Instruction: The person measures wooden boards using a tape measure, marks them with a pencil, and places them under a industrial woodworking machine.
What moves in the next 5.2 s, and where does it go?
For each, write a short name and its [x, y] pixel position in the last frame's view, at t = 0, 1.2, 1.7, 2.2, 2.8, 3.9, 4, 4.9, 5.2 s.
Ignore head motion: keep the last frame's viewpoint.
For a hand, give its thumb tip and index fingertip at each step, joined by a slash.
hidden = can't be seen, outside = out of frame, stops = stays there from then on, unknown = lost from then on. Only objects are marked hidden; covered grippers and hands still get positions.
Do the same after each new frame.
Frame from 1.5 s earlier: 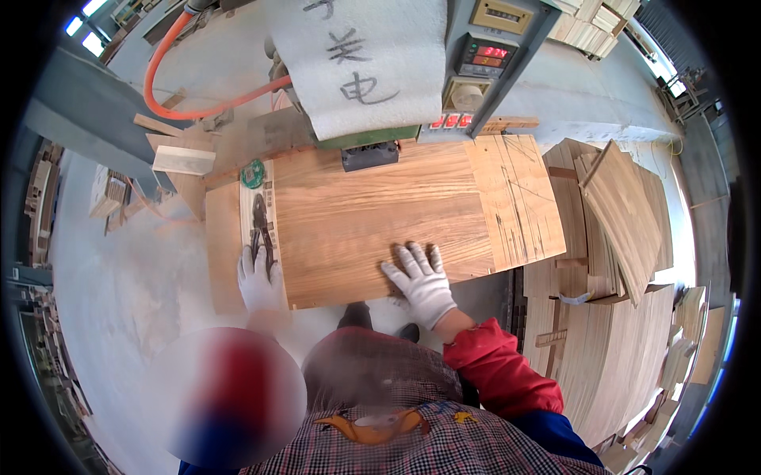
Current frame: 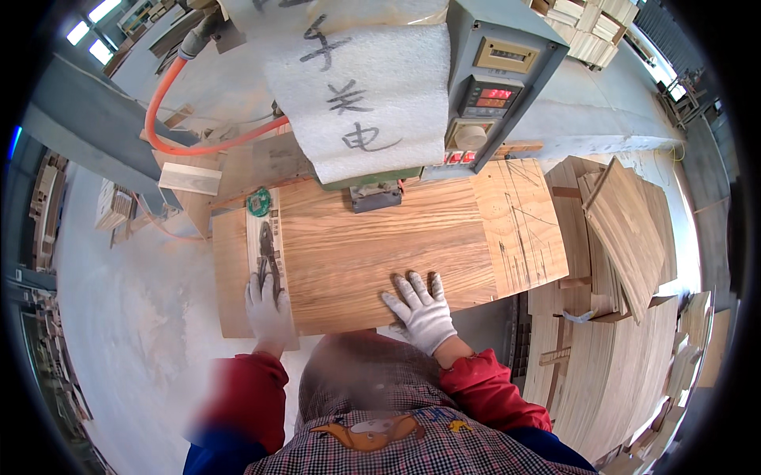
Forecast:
wooden board with bold grain: [386, 252] [389, 252] [388, 254] [414, 269] [452, 287] [621, 404] stops
light wooden board: [627, 233] [627, 233] [627, 233] [627, 233] [627, 233] [627, 233] [627, 233] [619, 266] [594, 292]
left hand: [281, 296]/[268, 276] [281, 293]/[268, 274] [280, 291]/[266, 273] [279, 287]/[264, 269] [315, 277]/[304, 251] [553, 306]/[562, 293] [557, 277]/[563, 261] [572, 243]/[562, 239] [524, 305]/[515, 297]
right hand: [393, 326]/[386, 292] [393, 324]/[386, 290] [392, 324]/[385, 291] [431, 352]/[440, 329] [488, 325]/[478, 322] [563, 436]/[549, 432] [558, 422]/[546, 423] [633, 335]/[622, 339] [614, 354]/[606, 355]

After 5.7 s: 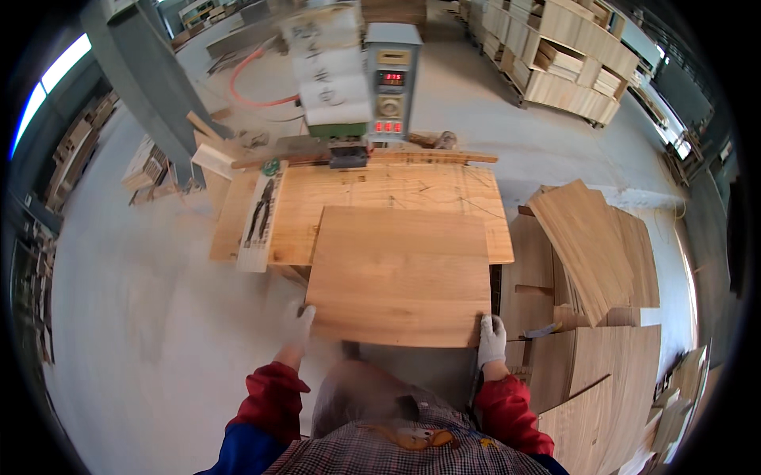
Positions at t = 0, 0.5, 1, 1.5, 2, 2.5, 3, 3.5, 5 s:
light wooden board: [401, 273] [375, 230] [366, 217] [359, 217] [368, 219] [364, 219] [361, 219] [351, 215] [353, 215]
left hand: [308, 308]/[306, 303] [277, 232]/[264, 211] [276, 234]/[265, 213] [274, 234]/[263, 213] [277, 232]/[265, 213] [277, 231]/[264, 210] [276, 231]/[264, 211] stops
right hand: [486, 317]/[483, 315] [405, 312]/[418, 268] [395, 288]/[394, 247] [401, 281]/[413, 231] [417, 281]/[445, 235] [413, 280]/[441, 234] [411, 277]/[435, 234] [382, 276]/[388, 238] [380, 279]/[388, 241]

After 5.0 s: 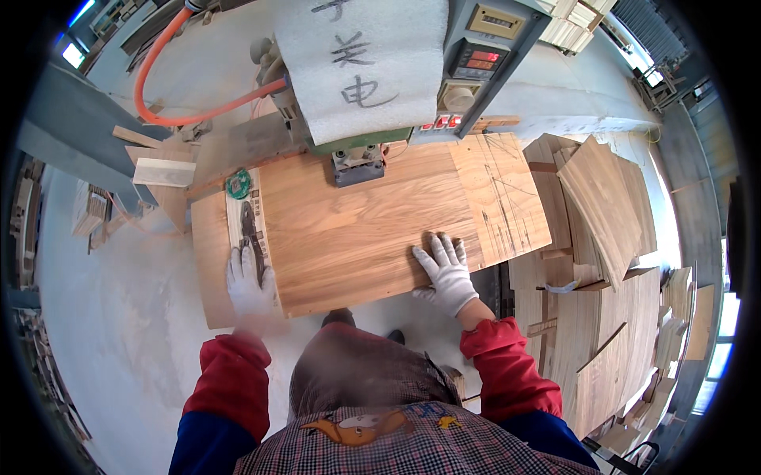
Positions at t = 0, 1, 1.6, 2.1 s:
light wooden board: [369, 226] [368, 224] [366, 223] [397, 235]
right hand: [417, 291]/[418, 247] [415, 289]/[417, 245] [414, 288]/[417, 245] [493, 278]/[499, 275]

